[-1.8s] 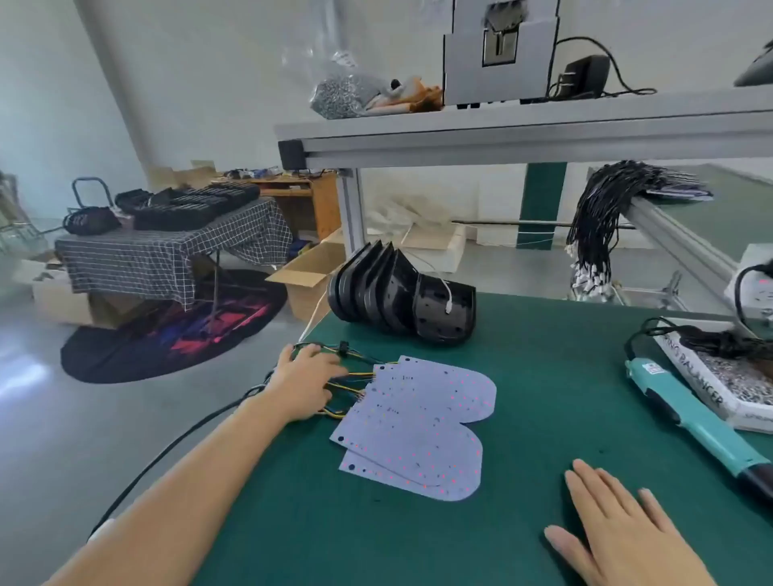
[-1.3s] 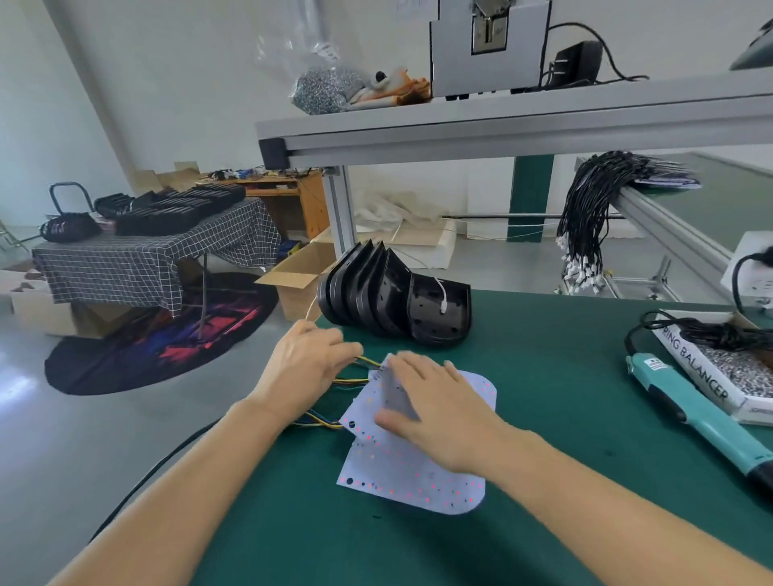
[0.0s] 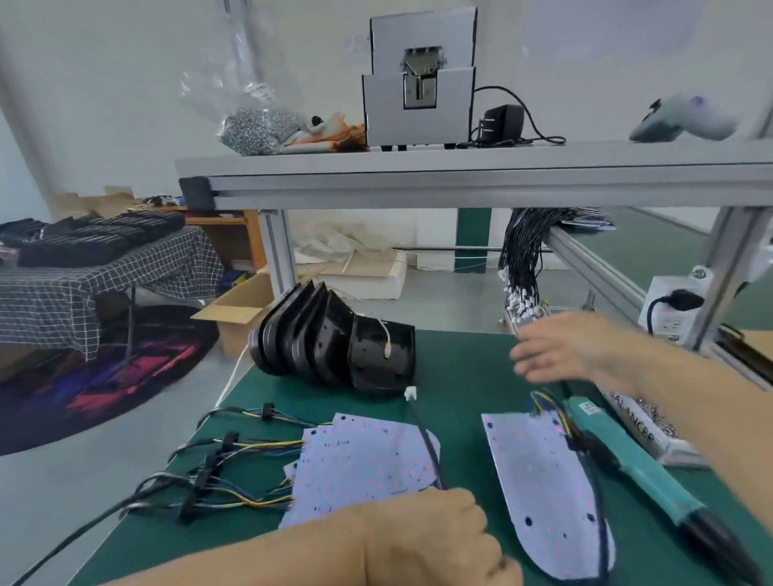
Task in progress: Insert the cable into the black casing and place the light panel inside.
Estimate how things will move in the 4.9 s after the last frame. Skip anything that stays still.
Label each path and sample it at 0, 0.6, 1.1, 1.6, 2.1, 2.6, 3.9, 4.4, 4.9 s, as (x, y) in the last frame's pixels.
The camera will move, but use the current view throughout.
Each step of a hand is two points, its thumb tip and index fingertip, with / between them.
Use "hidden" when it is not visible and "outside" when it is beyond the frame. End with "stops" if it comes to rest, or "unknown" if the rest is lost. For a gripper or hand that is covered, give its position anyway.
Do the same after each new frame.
white LED light panel with black cable: (558, 530) (569, 498) (564, 518) (568, 512) (568, 519) (566, 519) (569, 539) outside (509, 575)
black plastic casing: (383, 355) (386, 356) (400, 328) (380, 363) (437, 400) (460, 407) (461, 407) (433, 396) (447, 411)
right hand: (512, 338)/(508, 342) (473, 348)/(457, 351) (462, 381)/(446, 373) (497, 364)/(471, 358) (468, 357)/(466, 371) (479, 346)/(490, 378) (482, 416)/(501, 386) (499, 444)/(519, 360) (539, 428)/(542, 409)

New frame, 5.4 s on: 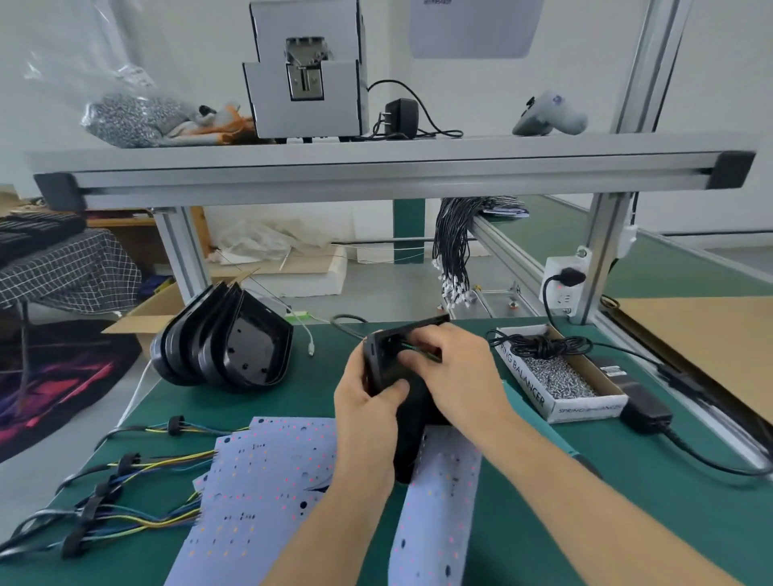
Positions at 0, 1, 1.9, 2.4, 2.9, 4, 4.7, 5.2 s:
white LED light panel with black cable: (437, 507) (462, 480) (459, 486) (428, 500) (426, 485) (406, 440) (412, 403) (423, 433)
black plastic casing: (405, 393) (415, 345) (390, 393) (411, 410) (441, 394) (408, 408) (416, 430) (416, 439)
left hand: (402, 394)/(401, 341) (418, 382)/(424, 296) (374, 341)/(381, 325) (390, 363)/(389, 353) (409, 361)/(409, 353) (377, 354)/(378, 378) (373, 350)/(391, 362) (377, 349)/(414, 374)
right hand: (399, 352)/(396, 341) (418, 315)/(413, 324) (398, 356)/(378, 336) (400, 332)/(397, 365) (419, 332)/(412, 349) (388, 490)/(403, 444) (443, 403)/(445, 422) (455, 399)/(442, 386)

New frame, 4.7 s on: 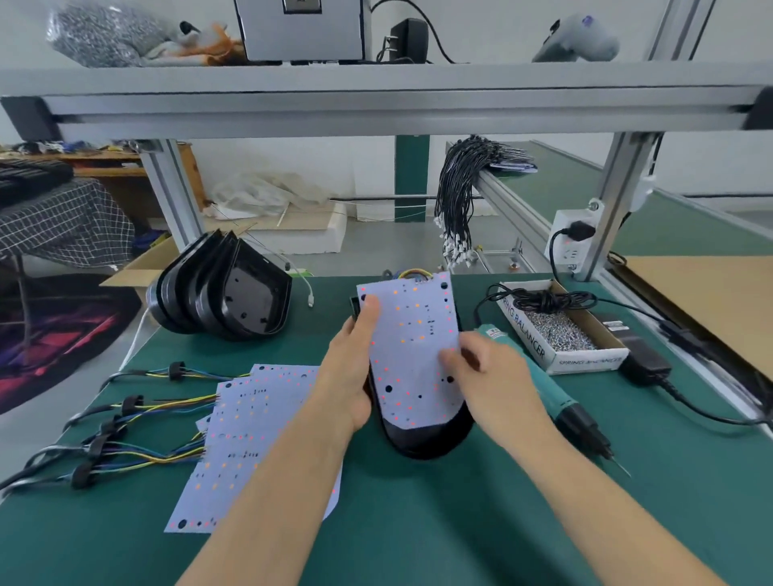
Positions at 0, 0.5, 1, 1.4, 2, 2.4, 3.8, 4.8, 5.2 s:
white LED light panel with black cable: (413, 350) (424, 379) (420, 380) (422, 380) (427, 390) (422, 405) (412, 398) (428, 420) (431, 421)
black plastic casing: (417, 377) (417, 385) (421, 383) (423, 380) (426, 388) (423, 405) (413, 400) (428, 423) (432, 423)
left hand: (375, 297)/(393, 311) (379, 295)/(416, 322) (394, 298)/(422, 322) (405, 306)/(406, 317) (409, 319)/(409, 313) (414, 336)/(414, 321) (411, 334)/(406, 322) (424, 369)/(422, 346) (429, 361)/(435, 343)
right hand: (445, 351)/(446, 369) (457, 348)/(445, 334) (448, 348)/(468, 349) (449, 324)/(453, 338) (436, 331)/(459, 328) (430, 343)/(431, 331) (411, 315)/(412, 327) (431, 310)/(409, 341) (442, 303)/(427, 329)

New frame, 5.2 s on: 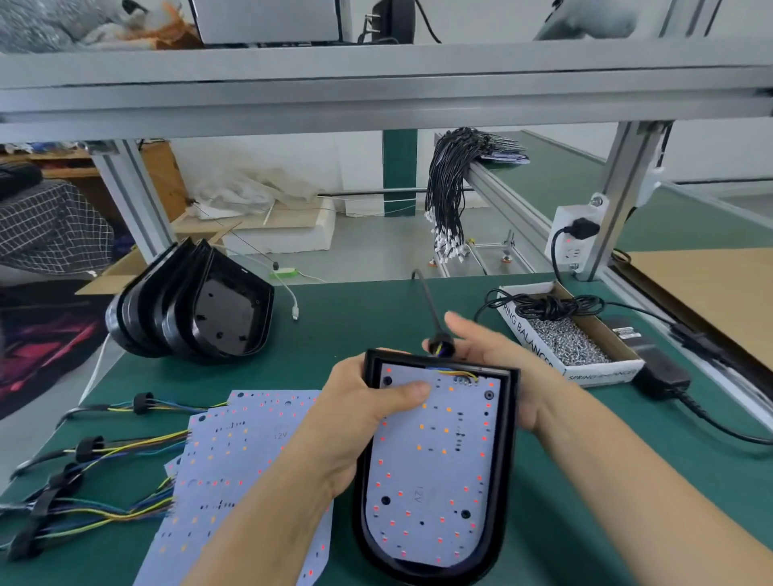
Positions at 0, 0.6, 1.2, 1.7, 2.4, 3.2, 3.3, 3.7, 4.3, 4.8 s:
white LED light panel with black cable: (432, 463) (425, 476) (437, 478) (436, 479) (429, 465) (433, 481) (440, 481) (441, 471) (448, 476) (441, 474)
black plastic casing: (434, 465) (427, 476) (437, 474) (436, 475) (427, 459) (429, 472) (436, 472) (439, 464) (452, 471) (445, 470)
left hand: (428, 394)/(434, 371) (428, 406)/(429, 384) (438, 416)/(451, 385) (439, 419)/(445, 390) (418, 406)/(429, 376) (430, 411)/(433, 383) (435, 414)/(434, 385) (427, 415)/(431, 386) (445, 428)/(429, 412) (432, 428)/(419, 415)
right hand: (440, 321)/(424, 351) (447, 333)/(427, 363) (440, 342)/(434, 347) (432, 318)/(424, 337) (449, 295)/(436, 315) (432, 343)/(450, 366) (432, 341)/(460, 377) (446, 325)/(441, 351) (448, 368)/(436, 377) (442, 370)/(426, 387)

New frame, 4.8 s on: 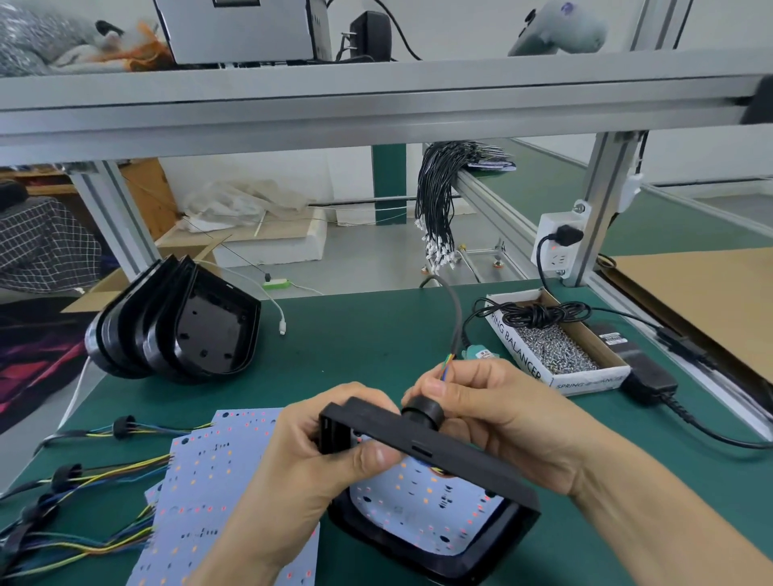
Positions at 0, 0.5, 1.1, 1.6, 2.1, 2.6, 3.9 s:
white LED light panel with black cable: (423, 498) (427, 493) (413, 481) (408, 464) (400, 454) (396, 458) (426, 488)
black plastic casing: (426, 493) (432, 485) (416, 479) (409, 464) (401, 457) (396, 461) (430, 480)
left hand: (411, 451)/(400, 435) (419, 437)/(404, 423) (398, 428)/(395, 397) (404, 409)/(387, 376) (396, 397)/(383, 367) (382, 401)/(373, 369) (415, 436)/(400, 418)
right hand: (423, 388)/(407, 405) (424, 391)/(406, 406) (488, 360)/(409, 388) (410, 471)/(402, 358) (408, 415)/(397, 354) (423, 413)/(396, 361) (416, 401)/(398, 413)

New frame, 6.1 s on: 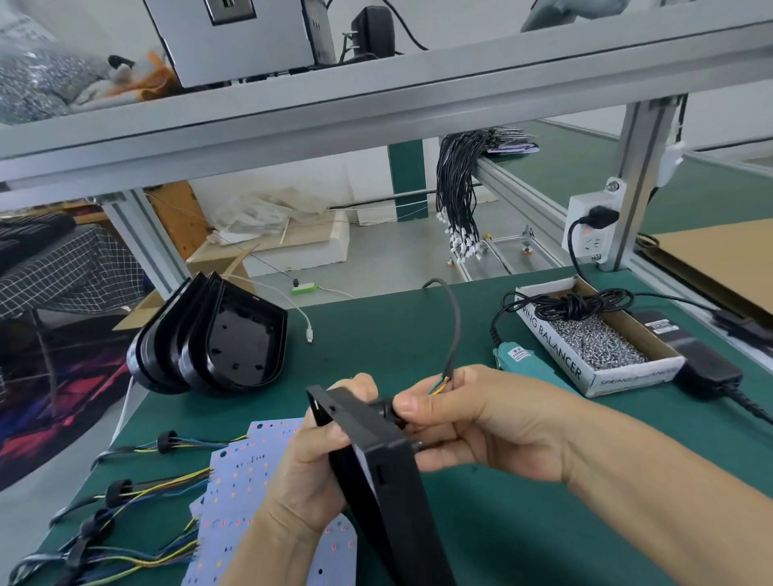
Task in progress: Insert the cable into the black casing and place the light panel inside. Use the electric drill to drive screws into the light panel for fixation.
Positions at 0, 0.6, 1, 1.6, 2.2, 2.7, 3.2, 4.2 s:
white LED light panel with black cable: (368, 477) (406, 490) (438, 461) (447, 468) (456, 467) (459, 469) (470, 468) (470, 468)
black plastic casing: (384, 489) (404, 481) (438, 465) (447, 465) (455, 465) (458, 467) (466, 467) (466, 467)
teal electric screwdriver: (534, 370) (534, 370) (534, 370) (534, 370) (606, 366) outside outside outside
small silver screw: hidden hidden hidden hidden (586, 448) (586, 448) (586, 448) (613, 393)
left hand: (367, 409)/(367, 401) (402, 425)/(386, 414) (426, 393)/(422, 375) (420, 400)/(404, 399) (435, 405)/(397, 373) (431, 404)/(423, 367) (475, 355)/(469, 329) (599, 396)/(607, 397)
right hand: (397, 420)/(384, 425) (414, 403)/(389, 408) (483, 316)/(442, 375) (486, 372)/(504, 370) (566, 399)/(572, 386) outside outside outside

